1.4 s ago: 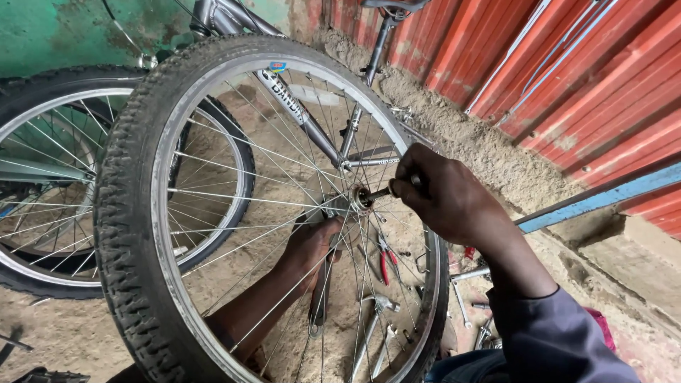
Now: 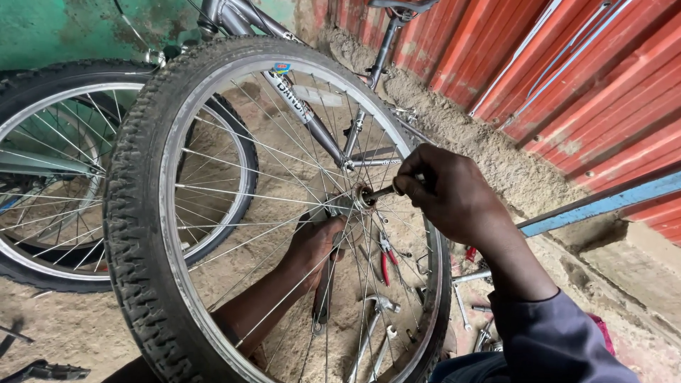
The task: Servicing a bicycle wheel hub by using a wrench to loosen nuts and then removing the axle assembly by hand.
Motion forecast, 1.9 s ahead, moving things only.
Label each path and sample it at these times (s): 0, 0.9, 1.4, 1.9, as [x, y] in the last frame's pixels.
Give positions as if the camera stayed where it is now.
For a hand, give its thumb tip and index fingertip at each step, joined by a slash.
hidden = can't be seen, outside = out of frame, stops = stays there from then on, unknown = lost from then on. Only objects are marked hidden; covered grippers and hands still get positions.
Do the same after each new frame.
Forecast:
metal hub axle: [385, 191] [410, 171] [440, 148] [458, 117]
detached bicycle wheel with dusty tire: [282, 213] [281, 212] [265, 207] [259, 194]
black-handled adjustable wrench: [326, 271] [325, 268] [319, 264] [315, 255]
left hand: [345, 222]/[341, 225] [344, 216]/[338, 220] [333, 214]/[340, 215] [332, 205]/[322, 205]
right hand: [406, 184]/[407, 178] [446, 155]/[447, 152] [492, 131]/[497, 129] [514, 129]/[505, 120]

